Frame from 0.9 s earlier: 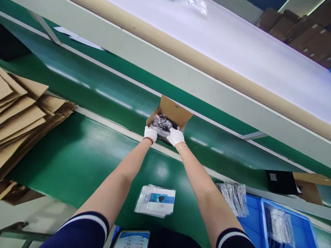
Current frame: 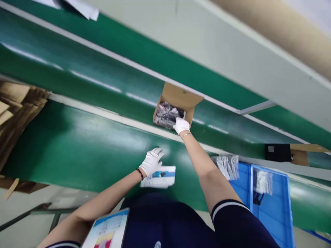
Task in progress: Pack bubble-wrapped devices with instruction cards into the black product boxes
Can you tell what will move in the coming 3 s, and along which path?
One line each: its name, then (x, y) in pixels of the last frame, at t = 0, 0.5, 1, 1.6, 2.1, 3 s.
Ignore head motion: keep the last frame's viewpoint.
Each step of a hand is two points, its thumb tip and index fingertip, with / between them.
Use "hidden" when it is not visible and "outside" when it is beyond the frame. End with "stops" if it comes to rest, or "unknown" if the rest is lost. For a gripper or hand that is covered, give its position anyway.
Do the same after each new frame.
bubble-wrapped device with black cables: (165, 121) (179, 118) stops
bubble-wrapped device with black cables: hidden hidden hidden (217, 163) (218, 169) (237, 210)
bagged blue and white instruction card: (163, 174) (161, 169) (186, 110) stops
left hand: (159, 160)/(162, 154) (158, 191)/(164, 180) (159, 182)/(161, 172) (168, 188)/(170, 182) (185, 197)/(184, 184) (247, 231)/(236, 207)
right hand: (173, 126)/(176, 120) (171, 180)/(173, 175) (205, 129)/(206, 124) (216, 176)/(219, 173) (216, 176)/(219, 171) (237, 222)/(238, 215)

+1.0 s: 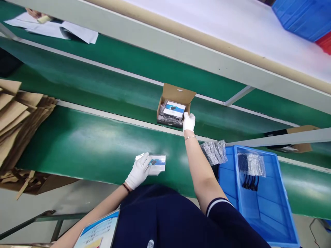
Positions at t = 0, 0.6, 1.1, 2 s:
bubble-wrapped device with black cables: hidden (204, 149) (206, 153) (206, 170)
left hand: (148, 166)/(151, 158) (156, 170)/(160, 166) (171, 175)/(171, 166) (212, 183)/(207, 169)
right hand: (185, 115)/(187, 113) (205, 161)/(208, 158) (204, 161)/(207, 156) (207, 180)/(211, 178)

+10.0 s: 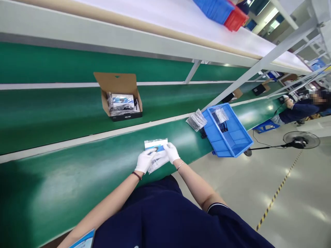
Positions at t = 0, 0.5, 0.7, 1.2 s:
bubble-wrapped device with black cables: hidden (194, 120) (192, 121) (163, 137)
bagged blue and white instruction card: (156, 146) (157, 145) (164, 140) (176, 132)
left hand: (155, 153)/(156, 150) (157, 151)/(154, 150) (165, 147)/(162, 146) (165, 134)/(163, 133)
right hand: (164, 143)/(164, 146) (195, 127)/(196, 125) (193, 128)/(194, 125) (171, 148)/(166, 134)

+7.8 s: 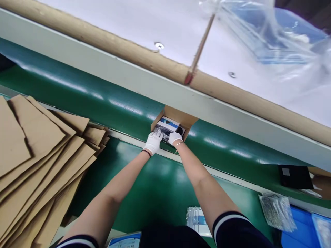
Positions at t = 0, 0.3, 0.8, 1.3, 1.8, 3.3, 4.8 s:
bubble-wrapped device with black cables: (166, 134) (169, 132) (173, 127) stops
bubble-wrapped device with black cables: hidden hidden hidden (294, 227) (291, 219) outside outside
bagged blue and white instruction card: (168, 125) (176, 121) stops
bagged blue and white instruction card: (201, 220) (201, 220) (209, 217) (217, 223) (205, 232) outside hidden
stack of bagged instruction cards: (198, 222) (198, 222) (203, 216) (202, 219) stops
right hand: (165, 139)/(169, 135) (187, 149)/(191, 142) (211, 220)/(222, 218) (235, 217)/(232, 218) (275, 217)/(276, 210) outside outside

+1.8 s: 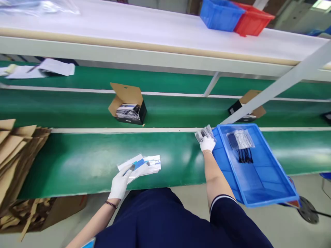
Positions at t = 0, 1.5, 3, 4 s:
bubble-wrapped device with black cables: (201, 136) (111, 159) (106, 170) (136, 150)
bagged blue and white instruction card: (132, 165) (108, 161) hidden (128, 156)
left hand: (131, 169)/(134, 166) (121, 162)/(127, 158) unknown
right hand: (200, 142)/(202, 138) (128, 158)/(138, 159) (120, 173)/(119, 165) (138, 157)/(139, 152)

